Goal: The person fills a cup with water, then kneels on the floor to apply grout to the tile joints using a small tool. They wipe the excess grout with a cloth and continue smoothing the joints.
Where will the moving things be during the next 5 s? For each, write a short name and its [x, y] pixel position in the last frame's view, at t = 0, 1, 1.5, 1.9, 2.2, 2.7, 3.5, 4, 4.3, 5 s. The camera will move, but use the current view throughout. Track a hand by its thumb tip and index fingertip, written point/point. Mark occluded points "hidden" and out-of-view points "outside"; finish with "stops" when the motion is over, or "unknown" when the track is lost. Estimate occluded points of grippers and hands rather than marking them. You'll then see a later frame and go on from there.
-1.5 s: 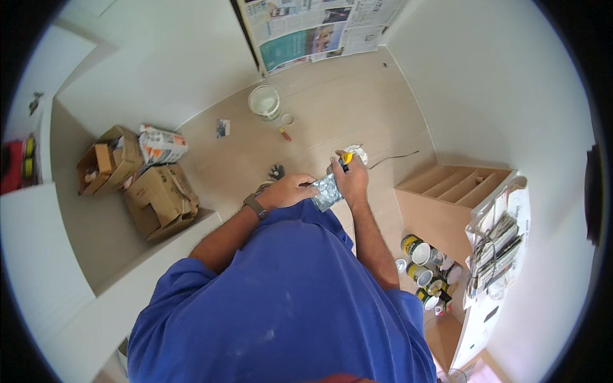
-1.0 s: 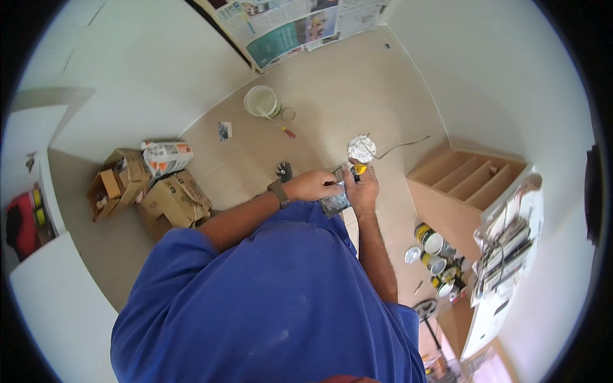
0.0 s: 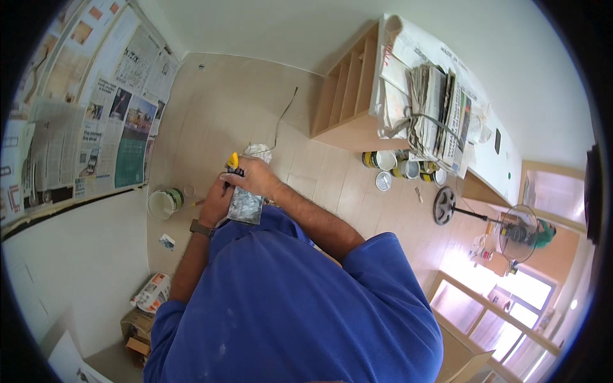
yellow-handled paintbrush: [233, 168] [165, 204] [162, 258] [208, 348] outside outside outside outside outside outside
grey paint-stained sandpaper sheet: [245, 206] [245, 178] [221, 201] [196, 225] [202, 236] [214, 251] [216, 270] [221, 263] [229, 265] [265, 302]
left hand: [234, 185]/[233, 178] [175, 193]/[178, 183] [169, 246]/[169, 244] [205, 335]/[200, 333] outside outside outside outside outside outside
right hand: [226, 176]/[233, 170] [245, 152]/[243, 159] [197, 191]/[201, 195] [183, 232]/[188, 233] [191, 243]/[196, 245] [207, 256]/[211, 255] [212, 275]/[216, 273] [214, 267]/[220, 266] [220, 269]/[227, 268] [265, 304]/[261, 293]

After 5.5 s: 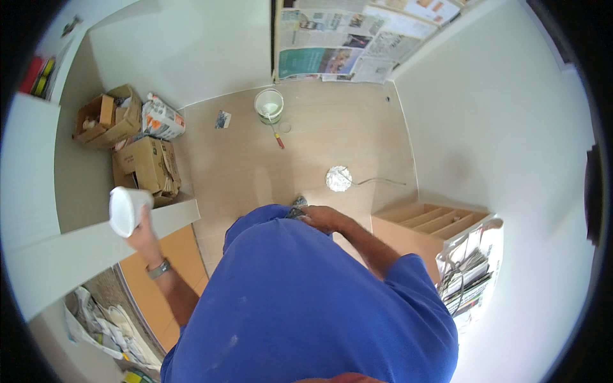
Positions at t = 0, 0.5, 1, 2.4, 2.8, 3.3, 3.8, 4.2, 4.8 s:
grey paint-stained sandpaper sheet: [296, 213] [354, 180] [368, 162] [345, 186] [354, 178] [412, 170] [515, 239] [533, 309] [518, 289]
white plastic cup: [128, 210] [329, 88] [402, 73] [412, 117] [422, 118] [447, 98] [464, 92] [463, 102] [479, 127]
thin dark strap: [378, 179] [378, 179] [378, 179] [370, 184] [381, 182] [421, 168] [504, 196] [523, 278] [508, 281]
left hand: [144, 207]/[125, 202] [334, 106]/[324, 84] [395, 86]/[398, 70] [409, 122]/[414, 114] [416, 124]/[421, 116] [438, 103]/[447, 99] [459, 97]/[462, 91] [457, 109]/[459, 101] [471, 135]/[475, 127]
right hand: [301, 220]/[299, 214] [358, 183]/[352, 184] [368, 163]/[366, 165] [348, 185]/[343, 187] [357, 180]/[354, 179] [416, 171]/[411, 170] [516, 242]/[516, 241] [537, 306]/[531, 313] [519, 286]/[516, 289]

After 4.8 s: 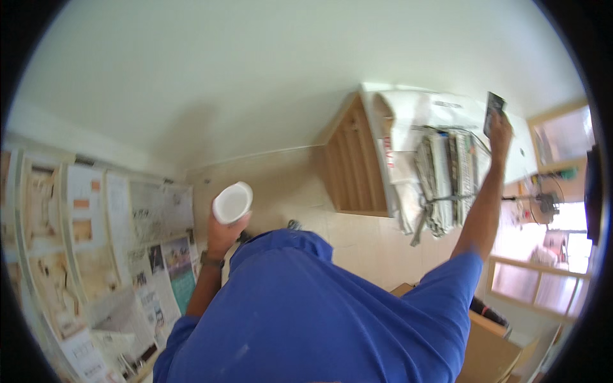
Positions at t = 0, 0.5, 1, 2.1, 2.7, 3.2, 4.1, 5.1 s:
grey paint-stained sandpaper sheet: [493, 113] [272, 209] [267, 214] [313, 222] [353, 211] [392, 260] [432, 258] outside
white plastic cup: [233, 203] [265, 206] [256, 211] [260, 223] [264, 212] [376, 200] [418, 214] outside
left hand: [248, 216]/[232, 197] [276, 215]/[259, 187] [273, 219]/[254, 191] [274, 231]/[257, 202] [274, 225]/[264, 200] [369, 214]/[368, 185] [401, 225]/[403, 200] [409, 370]/[421, 367]
right hand: [491, 113]/[490, 113] [294, 212]/[285, 205] [286, 219]/[288, 213] [319, 225]/[311, 220] [370, 204]/[346, 195] [410, 255]/[389, 242] [440, 258]/[427, 249] outside

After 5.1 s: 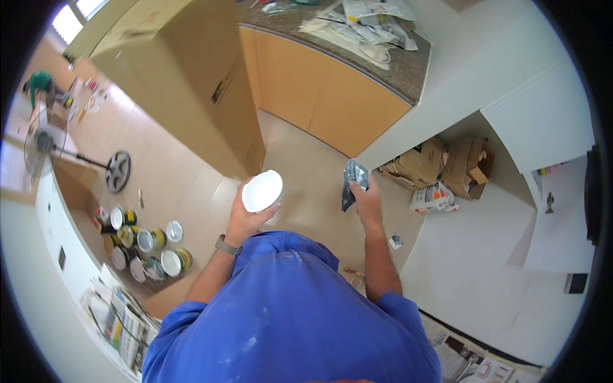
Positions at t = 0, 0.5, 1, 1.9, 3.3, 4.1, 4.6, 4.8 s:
grey paint-stained sandpaper sheet: [353, 182] [388, 216] [380, 232] [366, 197] [365, 186] [357, 176] [359, 179] [358, 185]
white plastic cup: [262, 191] [370, 89] [402, 67] [414, 69] stops
left hand: [274, 208]/[256, 181] [369, 109]/[366, 90] [403, 81]/[399, 68] [405, 76]/[405, 66] [383, 185]/[383, 188] [372, 180]/[369, 180] [375, 183]/[370, 180] [374, 185]/[370, 184]
right hand: [348, 185]/[353, 175] [386, 214]/[389, 212] [381, 229]/[383, 229] [369, 196]/[371, 202] [382, 197]/[382, 198] [367, 185]/[368, 189] [373, 187]/[372, 190] [371, 190]/[370, 193]

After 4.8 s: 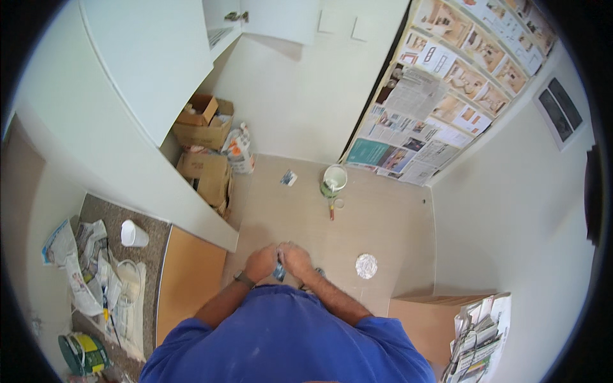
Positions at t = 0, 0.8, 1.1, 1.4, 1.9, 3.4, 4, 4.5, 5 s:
grey paint-stained sandpaper sheet: [280, 268] [281, 281] [288, 277] [291, 277] [283, 278] [284, 264] [284, 258] [288, 260] [296, 250]
left hand: [275, 254]/[273, 256] [279, 266]/[276, 267] [283, 265]/[280, 266] [284, 264]/[280, 264] [284, 264]/[281, 264] [278, 251]/[275, 252] [277, 256]/[278, 251] [280, 250]/[278, 248] [276, 240]/[273, 240]
right hand: [280, 254]/[281, 252] [285, 264]/[286, 263] [287, 262]/[286, 264] [288, 259]/[285, 261] [288, 260]/[289, 260] [290, 253]/[285, 252] [285, 247]/[284, 249] [288, 244]/[287, 250] [291, 247]/[290, 246]

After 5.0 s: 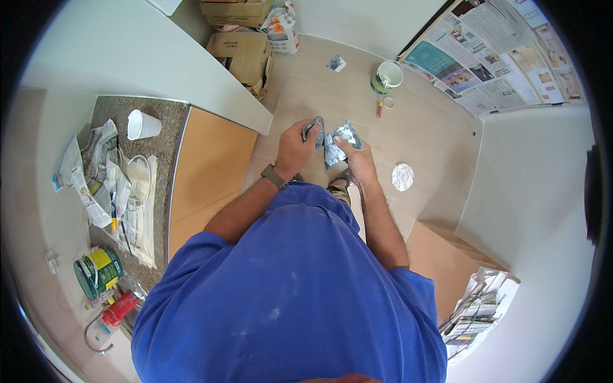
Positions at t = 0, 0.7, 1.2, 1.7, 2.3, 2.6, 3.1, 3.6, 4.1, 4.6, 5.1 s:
grey paint-stained sandpaper sheet: [341, 144] [380, 174] [331, 151] [297, 161] [305, 164] [306, 163] [304, 166] [312, 171] [326, 172] [329, 155] [306, 148]
grey paint-stained sandpaper piece: [314, 132] [163, 167] [136, 165] stops
left hand: [318, 127]/[315, 126] [148, 165]/[145, 161] [158, 149]/[153, 141] [284, 152]/[291, 145] [294, 160]/[300, 149] [298, 162]/[299, 145] [284, 149]/[296, 154] [298, 156]/[298, 148] [309, 167]/[311, 155] [314, 158]/[314, 146] [280, 144]/[276, 134]
right hand: [335, 139]/[334, 137] [384, 169]/[384, 165] [338, 146]/[334, 135] [312, 143]/[299, 142] [315, 157]/[309, 154] [317, 153]/[310, 151] [318, 162]/[314, 164] [316, 171]/[326, 176] [335, 156]/[329, 157] [328, 153]/[325, 142] [306, 141]/[298, 140]

